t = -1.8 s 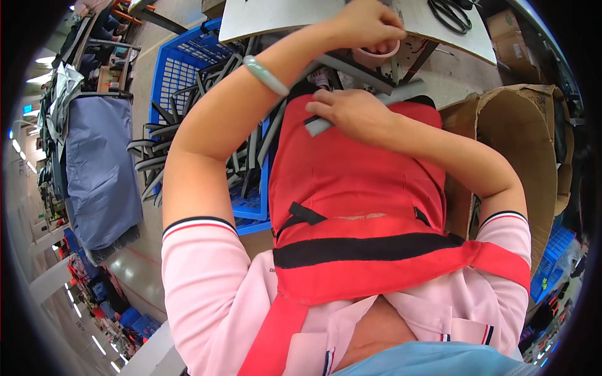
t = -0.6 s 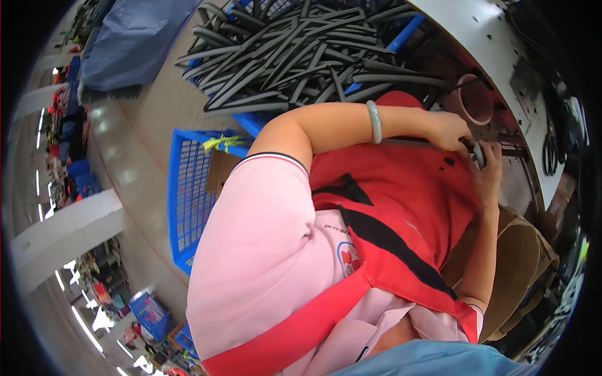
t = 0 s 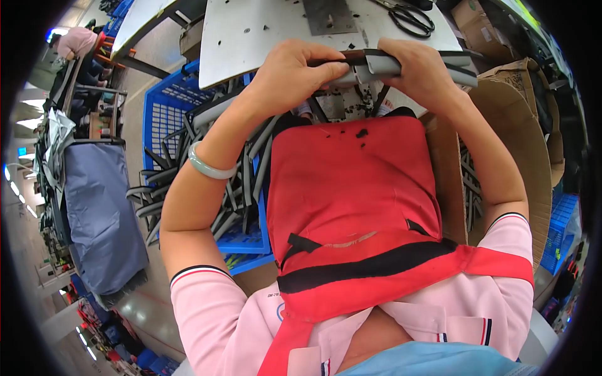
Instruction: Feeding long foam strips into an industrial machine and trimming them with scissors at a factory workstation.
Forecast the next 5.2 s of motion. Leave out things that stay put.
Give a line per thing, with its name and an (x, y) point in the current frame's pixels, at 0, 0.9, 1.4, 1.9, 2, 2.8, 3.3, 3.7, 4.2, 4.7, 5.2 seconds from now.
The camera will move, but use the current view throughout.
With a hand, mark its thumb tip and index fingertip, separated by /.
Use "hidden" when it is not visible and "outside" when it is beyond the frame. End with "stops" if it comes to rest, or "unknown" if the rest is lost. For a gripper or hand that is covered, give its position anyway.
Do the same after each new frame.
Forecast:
bunch of short gray foam strips: (419, 68) (410, 2) (365, 83) (414, 36) (419, 22) outside (373, 84) (399, 39) outside outside (385, 79)
long gray foam strip: (315, 75) outside (353, 51) (320, 54) (323, 28) outside (360, 57) (317, 61) (327, 7) outside (365, 50)
left hand: (348, 70)/(347, 67) outside (364, 23)/(357, 34) (332, 50)/(331, 56) (329, 27)/(328, 27) outside (377, 30)/(366, 32) (327, 56)/(327, 61) (329, 4)/(326, 4) outside (378, 34)/(371, 37)
right hand: (384, 75)/(384, 52) (362, 2)/outside (320, 115)/(315, 107) (388, 50)/(383, 17) (389, 34)/(388, 4) (382, 8)/outside (325, 107)/(316, 100) (394, 54)/(388, 21) (396, 20)/outside (388, 5)/outside (335, 103)/(329, 94)

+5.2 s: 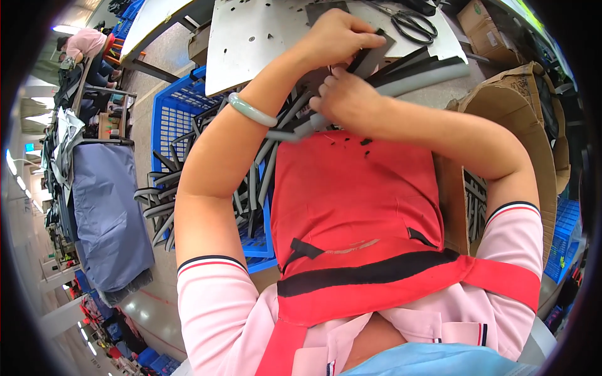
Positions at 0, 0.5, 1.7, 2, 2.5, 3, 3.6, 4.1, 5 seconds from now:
black-handled scissors: (407, 23) hidden hidden hidden (424, 32) (396, 103) (355, 125) (387, 55) (413, 23)
bunch of short gray foam strips: (386, 86) (435, 35) (500, 92) (494, 199) hidden hidden hidden hidden hidden
long gray foam strip: (365, 58) (321, 42) (251, 28) (255, 48) (287, 42) (295, 84) (313, 94) (313, 72) (349, 38)
left hand: (376, 42)/(371, 45) (324, 40)/(323, 47) (259, 19)/(262, 20) (259, 37)/(259, 40) (281, 38)/(278, 39) (293, 73)/(300, 73) (311, 89)/(314, 84) (311, 64)/(311, 61) (360, 34)/(357, 30)
right hand: (336, 112)/(329, 103) (418, 43)/(408, 19) (469, 46)/(469, 28) (514, 145)/(516, 123) (436, 41)/(430, 24) (393, 106)/(387, 95) (350, 135)/(363, 118) (391, 63)/(394, 52) (397, 54)/(393, 42)

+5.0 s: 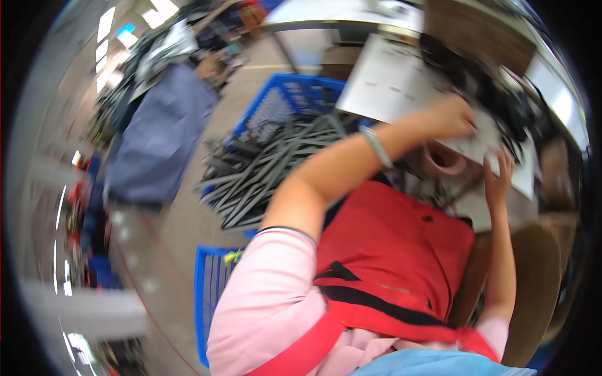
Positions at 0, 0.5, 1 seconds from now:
long gray foam strip: (461, 132) (431, 178) (437, 196)
left hand: (469, 133)/(468, 129) (420, 178)/(413, 176) (476, 199)/(470, 208)
right hand: (485, 160)/(486, 150) (491, 175)/(480, 177) (456, 209)/(461, 180)

